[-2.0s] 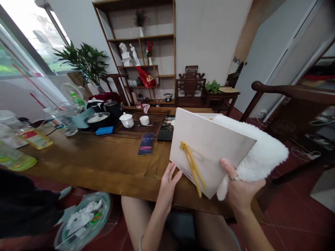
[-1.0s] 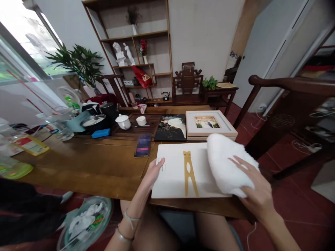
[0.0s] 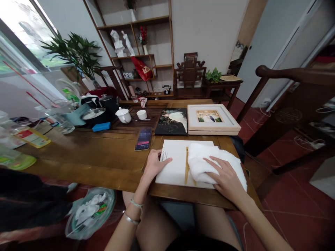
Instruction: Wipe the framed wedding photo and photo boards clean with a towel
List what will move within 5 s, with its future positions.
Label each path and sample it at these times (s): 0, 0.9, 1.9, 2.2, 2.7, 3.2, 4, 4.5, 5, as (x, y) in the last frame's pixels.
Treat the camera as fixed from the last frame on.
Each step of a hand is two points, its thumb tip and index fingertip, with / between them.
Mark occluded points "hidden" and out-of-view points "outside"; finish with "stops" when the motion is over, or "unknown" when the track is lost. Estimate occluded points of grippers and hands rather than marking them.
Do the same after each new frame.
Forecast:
white towel: (215, 165) (212, 152) (213, 156) (217, 170) (218, 164) (211, 151) (197, 151) (192, 152) (190, 168)
left hand: (171, 158)/(165, 152) (168, 158)/(171, 149) stops
right hand: (218, 179)/(205, 175) (212, 164)/(201, 157) (215, 169)/(201, 161) (217, 184)/(204, 178) (215, 175)/(203, 170) (206, 156)/(197, 151) (188, 162)/(180, 156) (178, 163)/(175, 156) (181, 183)/(172, 176)

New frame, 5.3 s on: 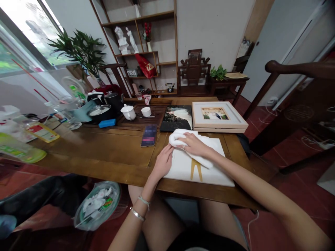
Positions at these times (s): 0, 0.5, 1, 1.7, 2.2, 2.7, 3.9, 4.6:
white towel: (188, 144) (213, 145) (198, 143) (196, 145) (197, 163) (205, 156) (220, 149) (223, 161)
right hand: (178, 145)/(175, 143) (204, 145)/(197, 141) (190, 153)/(180, 146) (190, 151)/(183, 147) (203, 177)/(185, 172) (210, 171)/(195, 167) (214, 159)/(207, 155) (219, 174)/(212, 170)

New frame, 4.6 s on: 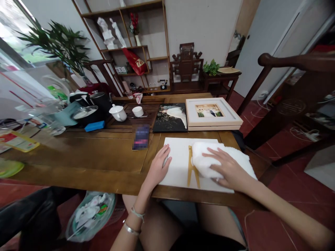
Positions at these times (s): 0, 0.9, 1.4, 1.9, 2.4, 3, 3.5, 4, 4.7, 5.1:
white photo board with yellow stand: (194, 162) (193, 161) (191, 158) (192, 158) (191, 159) (190, 157) (187, 154) (185, 152) (186, 154) (188, 153)
white towel: (220, 162) (223, 165) (224, 174) (216, 147) (203, 150) (194, 148) (190, 157) (181, 141) (196, 163) (191, 153)
left hand: (171, 158)/(172, 148) (171, 157)/(171, 147) (170, 156)/(170, 146) (170, 156)/(170, 146) (170, 156)/(171, 146) (166, 155)/(169, 143) stops
right hand: (216, 176)/(209, 172) (218, 181)/(206, 175) (220, 189)/(205, 184) (214, 159)/(202, 154) (198, 159)/(186, 154) (188, 161)/(178, 155) (186, 172)/(178, 171) (180, 145)/(168, 144) (195, 179)/(187, 180) (183, 171)/(175, 167)

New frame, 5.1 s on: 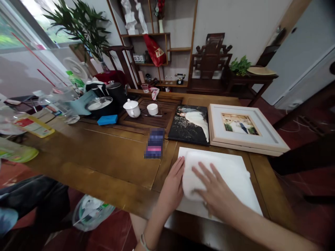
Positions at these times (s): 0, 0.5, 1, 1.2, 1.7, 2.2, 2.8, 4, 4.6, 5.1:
white photo board with yellow stand: (214, 181) (218, 186) (217, 186) (215, 184) (217, 185) (217, 188) (217, 188) stops
white towel: (215, 178) (212, 165) (224, 164) (226, 185) (222, 168) (230, 206) (231, 223) (220, 208) (215, 192) (210, 173)
left hand: (184, 176)/(188, 160) (186, 175)/(191, 163) (187, 175)/(191, 162) (187, 175)/(190, 162) (187, 176)/(191, 163) (188, 177)/(192, 165) (188, 178)/(191, 165) (187, 177)/(192, 166) stops
right hand: (202, 200)/(193, 193) (203, 171)/(193, 162) (223, 178)/(207, 168) (237, 215)/(211, 206) (230, 184)/(209, 171) (249, 240)/(218, 223) outside/(214, 236) (206, 233)/(194, 219) (209, 214)/(195, 201) (198, 177)/(191, 168)

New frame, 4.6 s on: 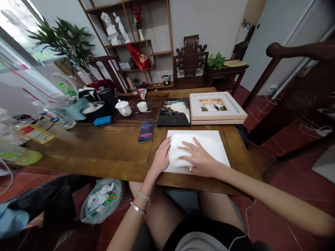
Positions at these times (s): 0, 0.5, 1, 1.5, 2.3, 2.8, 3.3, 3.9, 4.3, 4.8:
white towel: (193, 151) (188, 139) (205, 137) (227, 171) (228, 171) (222, 145) (218, 144) (216, 156) (204, 158) (201, 146)
right hand: (189, 167)/(178, 161) (178, 143)/(174, 140) (194, 137)/(188, 132) (229, 185)/(210, 184) (235, 188)/(217, 187) (224, 159)/(210, 154) (211, 151)/(199, 144) (212, 171)/(196, 166) (194, 176)/(183, 169) (190, 155)/(184, 147)

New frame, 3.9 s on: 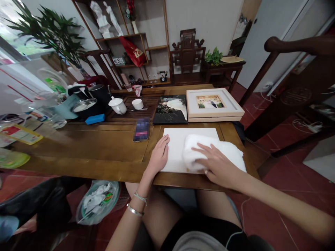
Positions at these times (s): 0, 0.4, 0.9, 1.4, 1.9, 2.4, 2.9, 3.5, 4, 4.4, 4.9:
white towel: (213, 154) (200, 156) (197, 144) (194, 156) (193, 157) (191, 138) (192, 144) (197, 163) (180, 134) (211, 137) (197, 160)
right hand: (208, 170)/(193, 165) (190, 175)/(180, 168) (187, 153)/(180, 145) (190, 170)/(180, 168) (187, 179)/(178, 172) (180, 149)/(174, 145) (183, 156)/(176, 152) (190, 180)/(181, 177) (168, 135)/(165, 133) (199, 138)/(195, 135) (190, 176)/(181, 173)

